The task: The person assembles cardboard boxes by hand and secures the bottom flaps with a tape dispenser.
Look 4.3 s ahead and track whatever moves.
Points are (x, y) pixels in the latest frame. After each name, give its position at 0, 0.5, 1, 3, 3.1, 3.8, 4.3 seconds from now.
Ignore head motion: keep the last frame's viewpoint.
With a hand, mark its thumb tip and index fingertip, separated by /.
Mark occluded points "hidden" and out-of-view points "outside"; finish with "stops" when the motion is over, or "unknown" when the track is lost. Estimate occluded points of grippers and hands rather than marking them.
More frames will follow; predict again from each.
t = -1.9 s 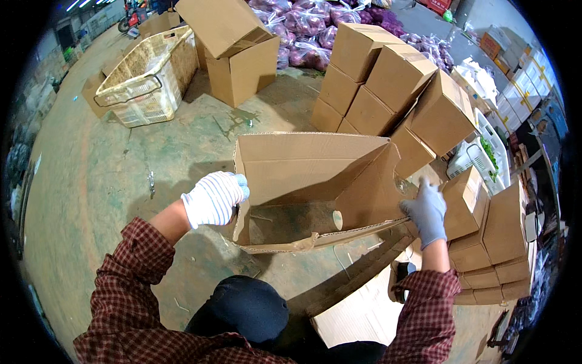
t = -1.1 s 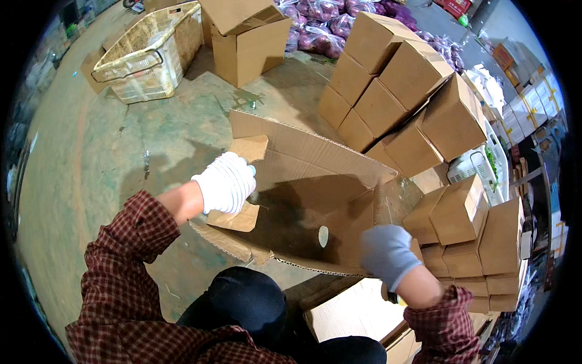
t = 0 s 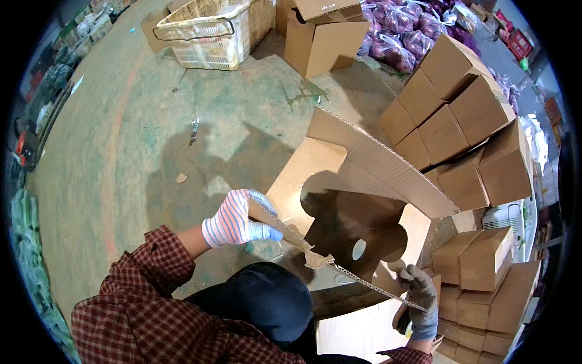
brown cardboard box with a torn flap: (350, 217) (353, 214) (352, 214) (363, 224) (363, 224) (357, 209) (357, 210)
left hand: (277, 239)/(272, 220) (290, 223)/(279, 198) (306, 250)/(315, 237) (350, 232)/(374, 193) (350, 232)/(372, 193) (334, 227)/(356, 187) (341, 220)/(355, 173)
right hand: (426, 284)/(412, 270) (411, 276)/(409, 275) (402, 264)/(411, 269) (363, 269)/(370, 235) (364, 268)/(370, 236) (354, 259)/(383, 216) (355, 237)/(374, 211)

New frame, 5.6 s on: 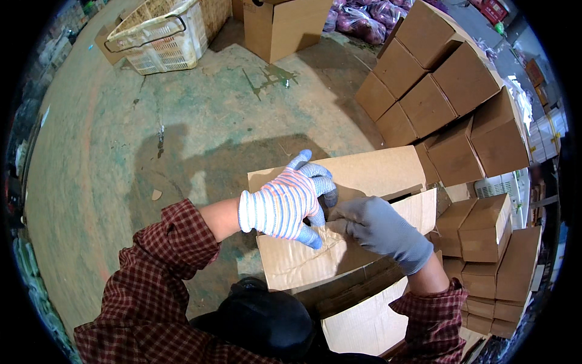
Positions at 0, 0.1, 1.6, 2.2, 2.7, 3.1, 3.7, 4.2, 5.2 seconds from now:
brown cardboard box with a torn flap: (341, 214) (343, 214) (360, 220) (358, 225) (340, 224) (328, 223) (325, 225) stops
black tape dispenser with yellowish tape roll: (432, 276) (432, 276) (432, 276) (421, 295) (438, 287) (410, 230) (398, 214) (391, 208) (386, 209)
left hand: (317, 246)/(315, 225) (318, 245)/(314, 224) (322, 229)/(332, 175) (323, 228)/(330, 176) (329, 230)/(334, 177) (332, 230)/(336, 176) (333, 231)/(336, 177) (330, 232)/(339, 182) (379, 138)/(377, 147)
right hand: (337, 227)/(338, 225) (338, 226)/(338, 222) (352, 236)/(363, 208) (405, 304)/(425, 299) (455, 296)/(448, 286) (454, 233)/(433, 217) (449, 214)/(428, 199) (439, 202)/(420, 192) (430, 203)/(411, 208)

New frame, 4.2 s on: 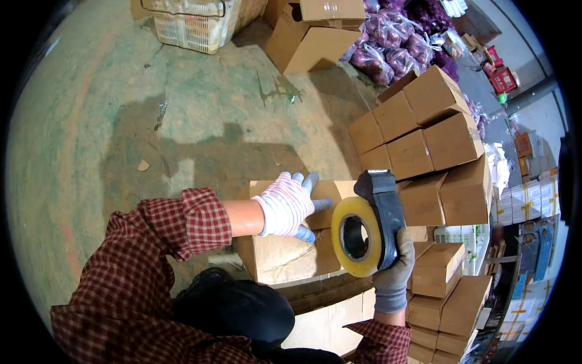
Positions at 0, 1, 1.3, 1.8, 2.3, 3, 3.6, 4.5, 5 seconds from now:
brown cardboard box with a torn flap: (314, 230) (315, 230) (315, 230) (315, 230) (313, 229) (333, 238) (349, 240) (353, 246) (308, 254)
black tape dispenser with yellowish tape roll: (367, 227) (366, 226) (365, 225) (366, 242) (363, 240) (369, 262) (338, 338) (356, 299) (398, 290)
left hand: (310, 238)/(325, 199) (368, 172)/(364, 179) (354, 169)/(358, 175) (327, 167)/(315, 164) (333, 176)/(328, 175) (306, 270)/(311, 219) (303, 264)/(310, 213) (276, 270)/(310, 231) (225, 262)/(255, 236)
right hand: (403, 231)/(389, 221) (397, 230)/(381, 231) (398, 238)/(381, 227) (401, 244)/(382, 233) (399, 240)/(378, 232) (404, 261)/(382, 248) (361, 340)/(349, 339) (375, 291)/(364, 284) (427, 306)/(419, 288)

